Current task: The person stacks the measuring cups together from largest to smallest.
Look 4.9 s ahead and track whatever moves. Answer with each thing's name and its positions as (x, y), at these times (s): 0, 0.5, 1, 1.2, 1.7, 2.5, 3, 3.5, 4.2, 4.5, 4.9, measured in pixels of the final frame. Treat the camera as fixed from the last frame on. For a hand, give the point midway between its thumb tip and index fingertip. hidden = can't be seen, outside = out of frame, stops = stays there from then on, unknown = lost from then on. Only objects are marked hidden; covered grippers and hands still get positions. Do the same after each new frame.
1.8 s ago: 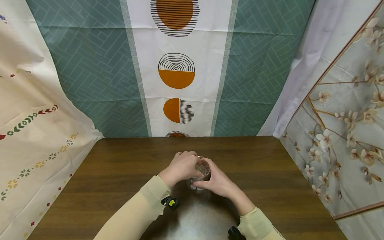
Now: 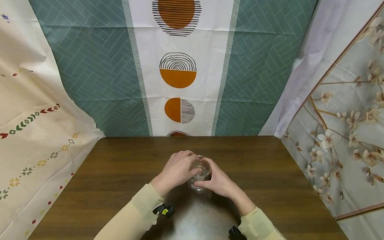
left hand: (198, 167) (197, 167) (197, 165) (196, 164) (194, 164) (187, 163) unknown

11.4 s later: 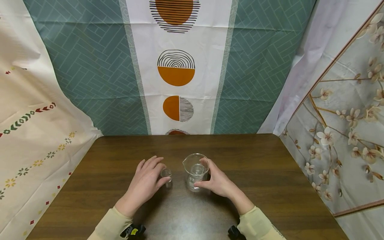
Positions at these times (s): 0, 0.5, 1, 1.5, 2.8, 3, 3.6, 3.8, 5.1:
smallest clear glass measuring cup: (166, 176) (167, 175) (168, 175) (169, 175) (174, 174) (175, 174) (179, 173) (181, 173) (187, 170)
left hand: (165, 175) (166, 174) (167, 174) (168, 174) (173, 173) (174, 173) (180, 173) (181, 173) (187, 171)

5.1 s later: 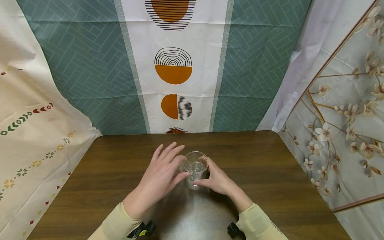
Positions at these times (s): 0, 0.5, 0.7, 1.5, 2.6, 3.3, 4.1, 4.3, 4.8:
smallest clear glass measuring cup: (185, 169) (187, 167) (187, 166) (189, 163) (190, 159) stops
left hand: (185, 169) (186, 168) (187, 167) (188, 163) (190, 158) (192, 157) stops

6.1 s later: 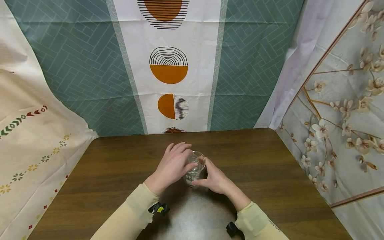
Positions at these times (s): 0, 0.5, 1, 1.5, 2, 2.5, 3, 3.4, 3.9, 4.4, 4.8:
left hand: (193, 160) (194, 161) (194, 162) (194, 163) (194, 164) (195, 165) stops

